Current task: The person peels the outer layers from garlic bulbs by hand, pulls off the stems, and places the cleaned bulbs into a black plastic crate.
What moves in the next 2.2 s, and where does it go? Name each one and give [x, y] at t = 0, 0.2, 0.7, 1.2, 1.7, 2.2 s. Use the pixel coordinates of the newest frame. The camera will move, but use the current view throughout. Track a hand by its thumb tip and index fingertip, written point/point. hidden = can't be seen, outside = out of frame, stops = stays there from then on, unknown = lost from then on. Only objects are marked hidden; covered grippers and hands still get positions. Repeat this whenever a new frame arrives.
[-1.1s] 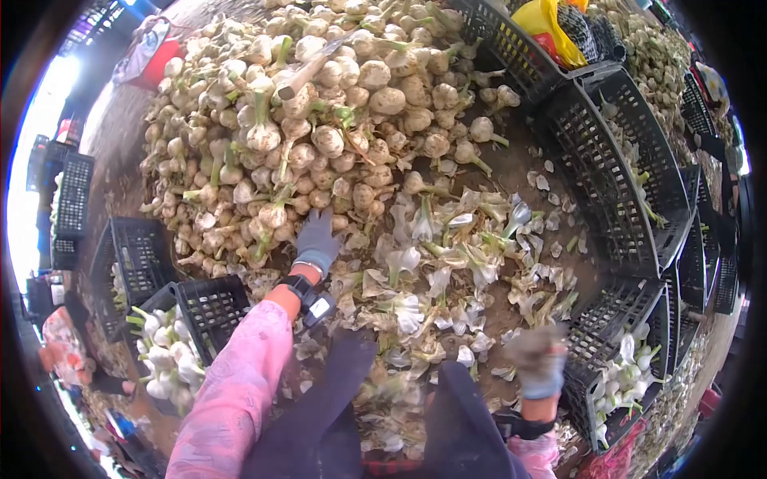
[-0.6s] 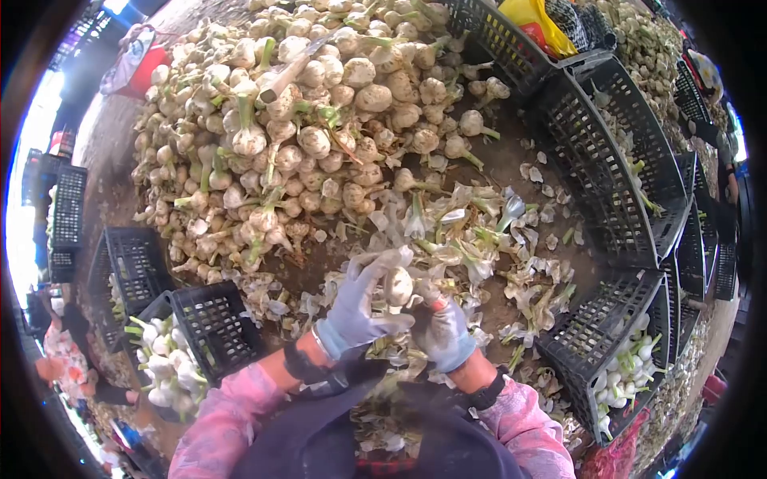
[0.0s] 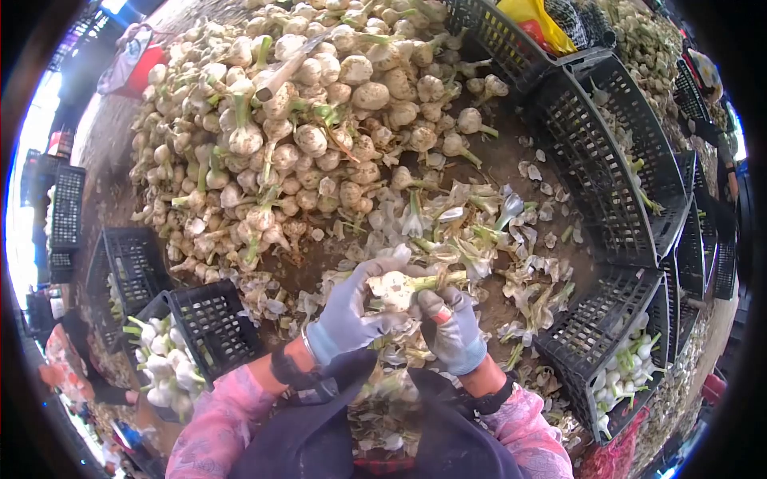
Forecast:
garlic bulb with green stem: [393, 290] [392, 293] [383, 303] [372, 305] [343, 310] [407, 295]
left hand: [412, 328]/[404, 266] [407, 322]/[400, 266] [362, 290]/[398, 284] [362, 293]/[391, 289] [331, 290]/[361, 282] [373, 296]/[381, 270]
right hand: [426, 296]/[414, 279] [426, 298]/[414, 277] [416, 312]/[413, 294] [417, 305]/[407, 295] [453, 280]/[452, 266] [399, 319]/[405, 272]

